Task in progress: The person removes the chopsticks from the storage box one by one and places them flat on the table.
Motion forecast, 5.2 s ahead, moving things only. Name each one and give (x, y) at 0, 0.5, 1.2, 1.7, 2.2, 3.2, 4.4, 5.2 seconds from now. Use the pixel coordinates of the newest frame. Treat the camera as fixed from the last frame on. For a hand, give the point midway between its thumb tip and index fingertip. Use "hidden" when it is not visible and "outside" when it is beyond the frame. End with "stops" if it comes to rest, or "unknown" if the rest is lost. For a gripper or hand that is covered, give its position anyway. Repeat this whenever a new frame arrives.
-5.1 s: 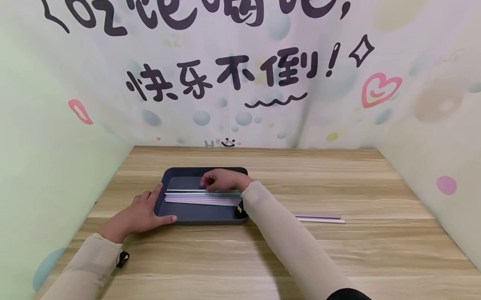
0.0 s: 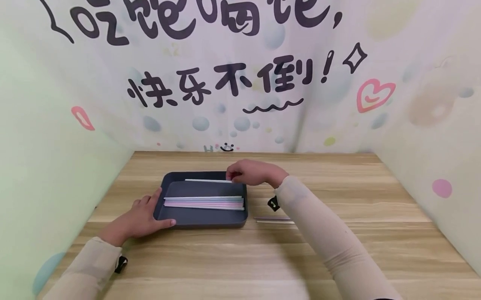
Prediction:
pale green chopstick: (228, 182) (259, 189) (284, 197) (298, 206) (300, 212) (299, 217) (324, 216) (324, 216)
right hand: (231, 181) (257, 188) (287, 196) (302, 205) (304, 210) (304, 212) (286, 199) (239, 191)

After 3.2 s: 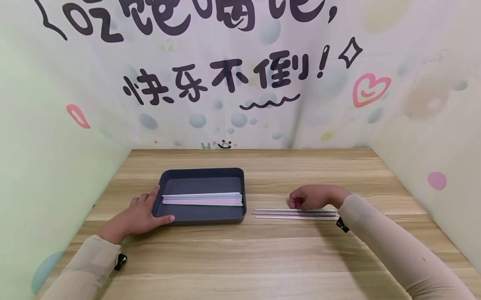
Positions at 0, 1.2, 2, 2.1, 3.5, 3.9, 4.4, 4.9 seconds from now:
pale green chopstick: (295, 211) (319, 208) stops
right hand: (301, 207) (284, 194) (237, 187) (232, 187) (205, 191) (201, 192) (198, 194) (199, 196)

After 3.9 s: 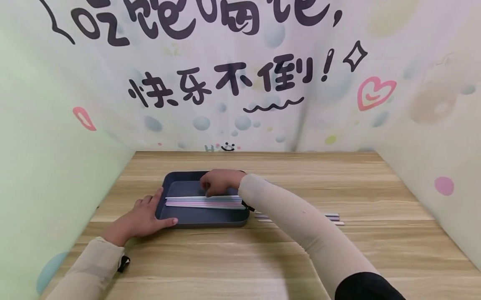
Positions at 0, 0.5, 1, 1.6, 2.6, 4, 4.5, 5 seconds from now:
pinkish white chopstick: (204, 197) (204, 197) (204, 197) (204, 196) (204, 193) (220, 183) (258, 184) (289, 191)
right hand: (205, 194) (201, 196) (202, 198) (204, 197) (203, 194) (221, 183) (259, 185) (288, 192)

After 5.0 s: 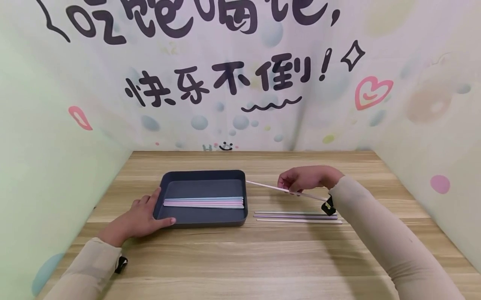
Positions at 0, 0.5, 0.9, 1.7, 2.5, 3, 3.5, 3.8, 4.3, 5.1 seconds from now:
pinkish white chopstick: (287, 191) (297, 199) (297, 203) (296, 205) (298, 209) (297, 208) (290, 207) stops
right hand: (286, 192) (295, 200) (294, 202) (296, 207) (297, 208) (297, 207) (295, 206) (291, 203) (264, 192) (234, 195)

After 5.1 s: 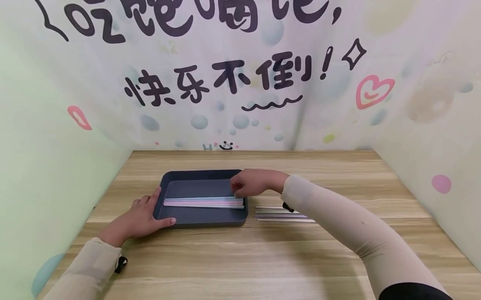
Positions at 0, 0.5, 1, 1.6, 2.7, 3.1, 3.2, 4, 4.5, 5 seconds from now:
right hand: (234, 194) (221, 195) (210, 196) (203, 193) (202, 199) (202, 200) (203, 199) (204, 197) stops

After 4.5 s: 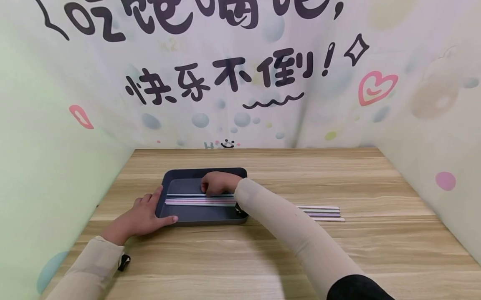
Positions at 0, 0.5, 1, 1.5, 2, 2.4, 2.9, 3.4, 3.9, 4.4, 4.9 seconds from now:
light blue chopstick: (205, 195) (206, 193) (204, 189) (204, 182) (212, 180) (232, 180) (268, 183) (291, 191) (297, 199) stops
right hand: (206, 193) (206, 193) (204, 190) (202, 183) (213, 181) (233, 181) (267, 184) (292, 193) (298, 199) stops

